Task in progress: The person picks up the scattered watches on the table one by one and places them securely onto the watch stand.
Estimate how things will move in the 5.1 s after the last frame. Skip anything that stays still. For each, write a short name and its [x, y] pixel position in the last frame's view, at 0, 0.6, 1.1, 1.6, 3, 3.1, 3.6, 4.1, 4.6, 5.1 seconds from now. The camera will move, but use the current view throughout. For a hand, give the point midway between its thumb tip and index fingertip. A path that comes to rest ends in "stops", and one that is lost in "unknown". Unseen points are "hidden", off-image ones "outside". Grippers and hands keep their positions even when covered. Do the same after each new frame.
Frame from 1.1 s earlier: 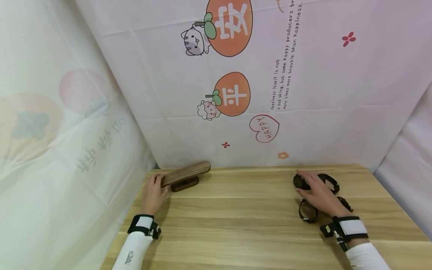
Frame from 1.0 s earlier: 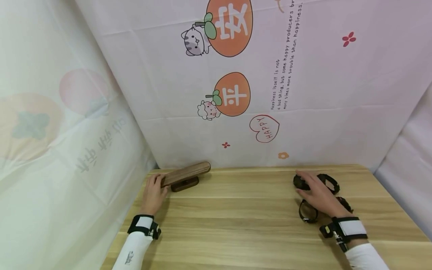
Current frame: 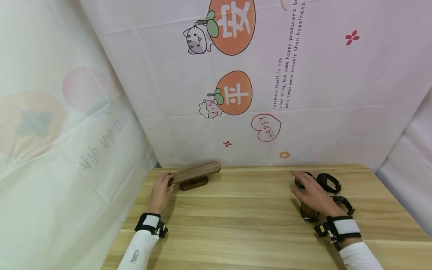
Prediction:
wooden watch stand: [195, 173] [204, 175] [211, 176] [221, 176] [244, 181] [246, 181] [252, 182] stops
left hand: [178, 180] [188, 180] [194, 180] [204, 179] [226, 181] [228, 182] [233, 183] stops
right hand: [296, 182] [291, 181] [289, 181] [286, 181] [280, 181] [279, 181] [281, 181] [284, 181] stops

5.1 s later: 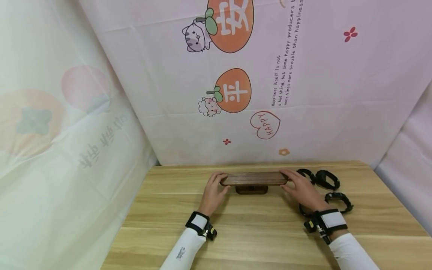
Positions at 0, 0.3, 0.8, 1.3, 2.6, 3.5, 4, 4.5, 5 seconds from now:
right hand: [284, 178] [285, 178] [298, 176] [307, 174] [302, 177] stops

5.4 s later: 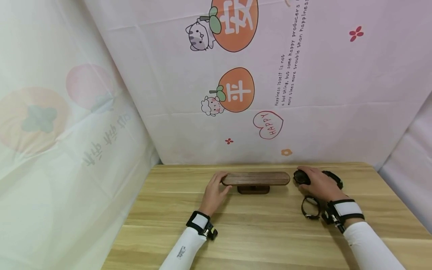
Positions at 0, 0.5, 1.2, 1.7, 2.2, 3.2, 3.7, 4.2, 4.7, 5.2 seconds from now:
black watch with grey dial: [302, 177] [300, 177] [298, 177] [298, 177] [296, 177] [287, 177] [283, 177] [281, 178] stops
right hand: [303, 177] [302, 177] [300, 177] [300, 177] [298, 176] [289, 176] [286, 177] [284, 178] stops

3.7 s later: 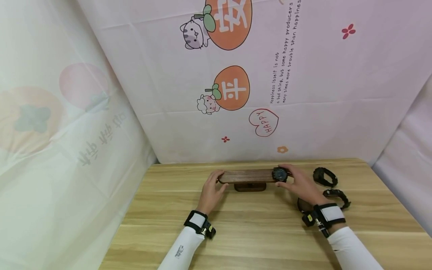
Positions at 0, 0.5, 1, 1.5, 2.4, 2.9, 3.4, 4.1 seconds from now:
black watch with grey dial: [279, 174] [277, 175] [276, 175] [275, 175] [269, 175] [266, 175] [264, 175] [261, 175]
right hand: [282, 174] [280, 175] [278, 175] [276, 175] [270, 174] [267, 175] [265, 175] [262, 175]

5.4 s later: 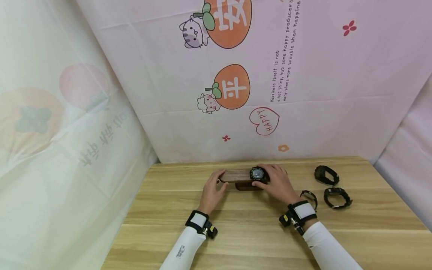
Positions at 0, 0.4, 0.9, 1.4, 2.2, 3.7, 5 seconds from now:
right hand: [260, 174] [259, 174] [261, 174] [266, 176] [274, 175] [302, 172] [319, 172]

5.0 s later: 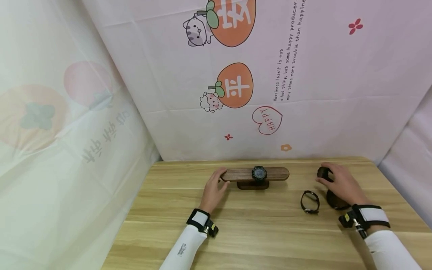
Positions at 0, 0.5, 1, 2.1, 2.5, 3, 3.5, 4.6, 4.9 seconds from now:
black watch with dark dial: [326, 174] [326, 173] [325, 174] [324, 175] [323, 175] [323, 176] [322, 175] [318, 174] [316, 174]

